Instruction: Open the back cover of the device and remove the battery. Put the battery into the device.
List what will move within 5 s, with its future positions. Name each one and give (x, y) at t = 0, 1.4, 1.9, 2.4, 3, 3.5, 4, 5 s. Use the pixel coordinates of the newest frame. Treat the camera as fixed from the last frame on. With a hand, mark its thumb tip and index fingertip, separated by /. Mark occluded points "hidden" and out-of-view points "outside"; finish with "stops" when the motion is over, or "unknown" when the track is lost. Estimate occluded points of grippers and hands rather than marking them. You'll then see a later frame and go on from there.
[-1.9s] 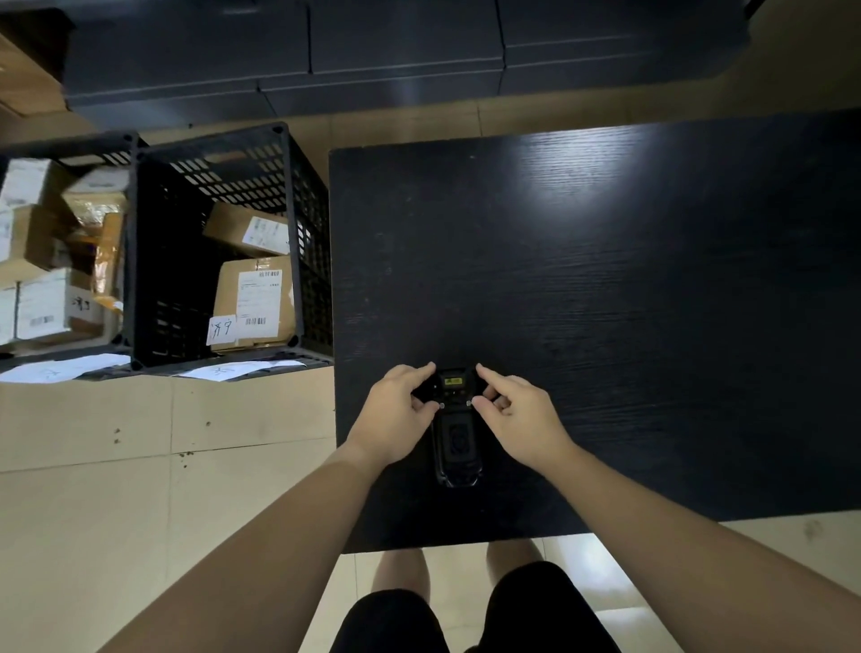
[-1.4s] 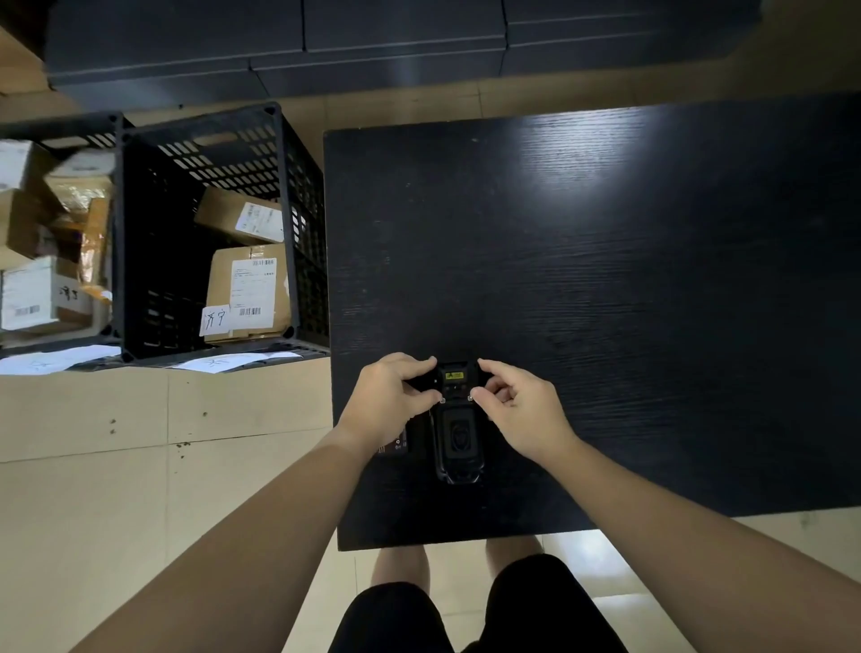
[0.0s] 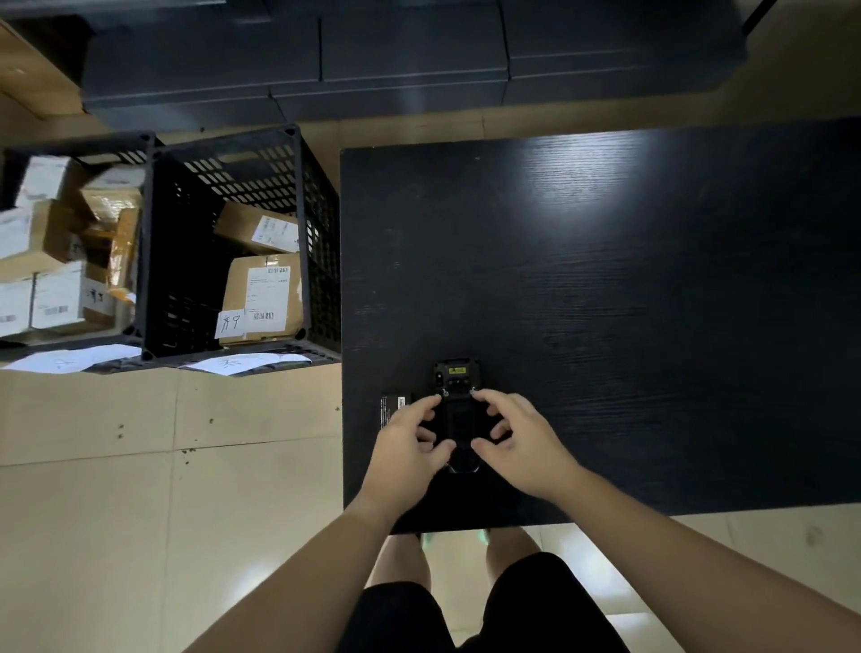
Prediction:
black back cover: (461, 428) (460, 425) (471, 415) (554, 412) stops
left hand: (452, 442)/(441, 394) (446, 429)/(441, 393) (451, 416)/(449, 382) (543, 418)/(529, 382) (544, 431)/(522, 388) (451, 454)/(436, 409) (455, 451)/(441, 411) (451, 453)/(440, 428)
right hand: (474, 441)/(470, 392) (476, 421)/(464, 392) (487, 402)/(490, 385) (564, 404)/(573, 387) (566, 406)/(578, 387) (477, 452)/(490, 406) (475, 447)/(482, 404) (481, 452)/(488, 417)

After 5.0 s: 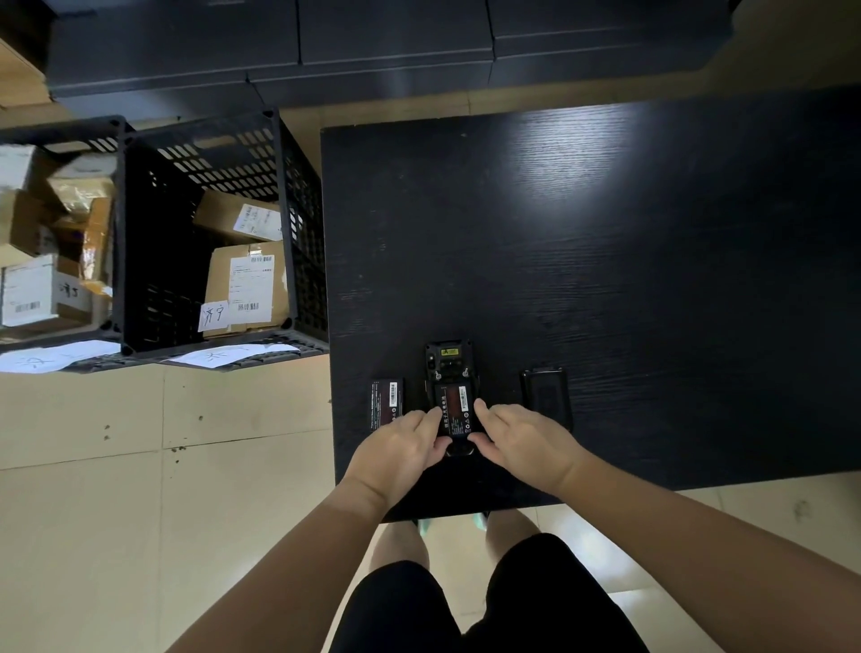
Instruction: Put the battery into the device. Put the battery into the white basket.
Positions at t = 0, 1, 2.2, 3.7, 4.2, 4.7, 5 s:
black and red battery: (455, 409) (453, 401) (451, 403) outside outside outside outside
left hand: (445, 436)/(434, 412) (447, 426)/(431, 407) (442, 425)/(435, 413) (837, 432)/(839, 387) outside outside outside
right hand: (476, 435)/(483, 400) (477, 420)/(474, 396) (470, 423)/(470, 409) outside outside outside outside

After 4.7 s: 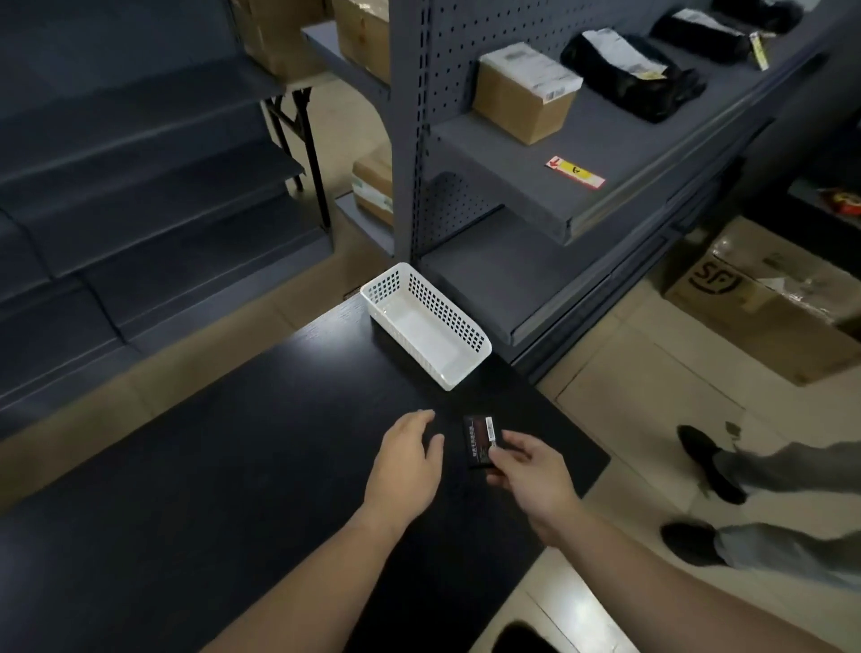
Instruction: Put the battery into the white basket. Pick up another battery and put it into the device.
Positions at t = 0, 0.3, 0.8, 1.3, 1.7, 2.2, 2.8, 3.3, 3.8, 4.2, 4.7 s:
black and red battery: (480, 440) (469, 364) (452, 348) (446, 352) (449, 353) (449, 353) hidden hidden hidden hidden hidden
left hand: (441, 434)/(433, 408) (435, 373)/(428, 355) (461, 345)/(450, 333) (459, 359)/(443, 348) (459, 361)/(441, 347) outside outside unknown
right hand: (494, 452)/(499, 434) (479, 368)/(484, 359) (462, 341)/(462, 335) (464, 341)/(460, 334) (486, 349)/(476, 336) (405, 601)/(364, 580) outside unknown

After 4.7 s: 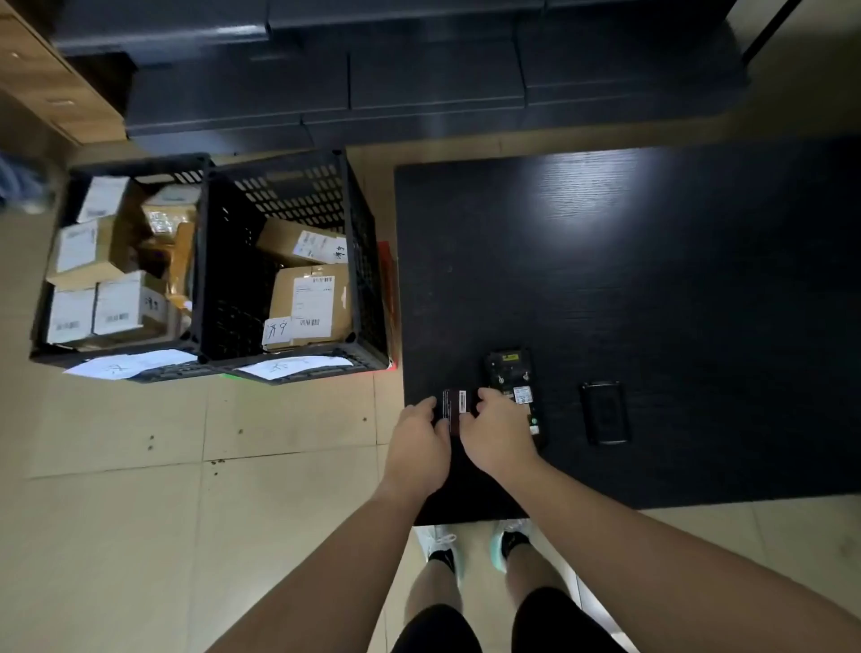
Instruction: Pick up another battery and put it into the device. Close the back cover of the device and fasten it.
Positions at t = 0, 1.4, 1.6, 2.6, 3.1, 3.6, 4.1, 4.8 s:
black and red battery: (455, 411) (522, 412) (520, 412) (521, 410) stops
left hand: (441, 421)/(450, 418) (516, 448)/(510, 403) (512, 444)/(510, 399) (510, 433)/(506, 396) (514, 434)/(513, 395) (515, 434)/(504, 399) (511, 436)/(502, 408) (590, 432)/(589, 399)
right hand: (466, 414)/(474, 405) (547, 443)/(534, 394) (546, 441)/(533, 393) (545, 429)/(534, 388) (541, 428)/(535, 387) (543, 434)/(535, 395) (539, 433)/(536, 406) (630, 420)/(624, 391)

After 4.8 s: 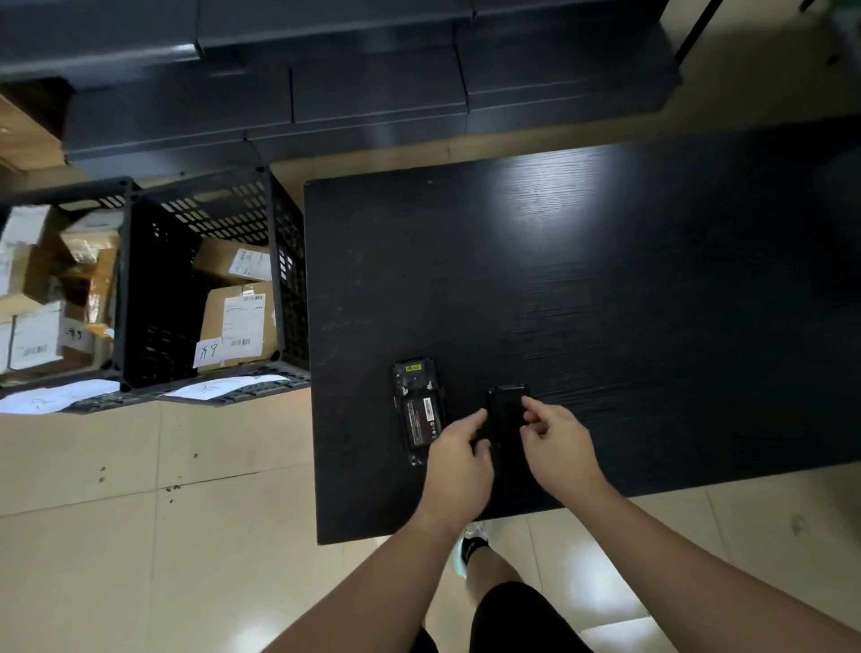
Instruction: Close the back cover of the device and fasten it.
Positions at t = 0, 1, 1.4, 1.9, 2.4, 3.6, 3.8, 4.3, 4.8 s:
black back cover: (507, 416) (478, 417) (423, 426) (422, 416) stops
left hand: (482, 439)/(484, 405) (466, 441)/(454, 406) (407, 452)/(404, 421) (391, 443)/(405, 404) (394, 454)/(402, 414) (415, 432)/(403, 378) (415, 430)/(403, 379) (415, 429)/(405, 381) (414, 434)/(408, 393)
right hand: (528, 423)/(525, 394) (502, 433)/(500, 398) (443, 446)/(442, 411) (459, 436)/(439, 405) (462, 441)/(445, 410) (437, 426)/(426, 374) (436, 426)/(427, 377) (436, 427)/(428, 380) (438, 428)/(428, 386)

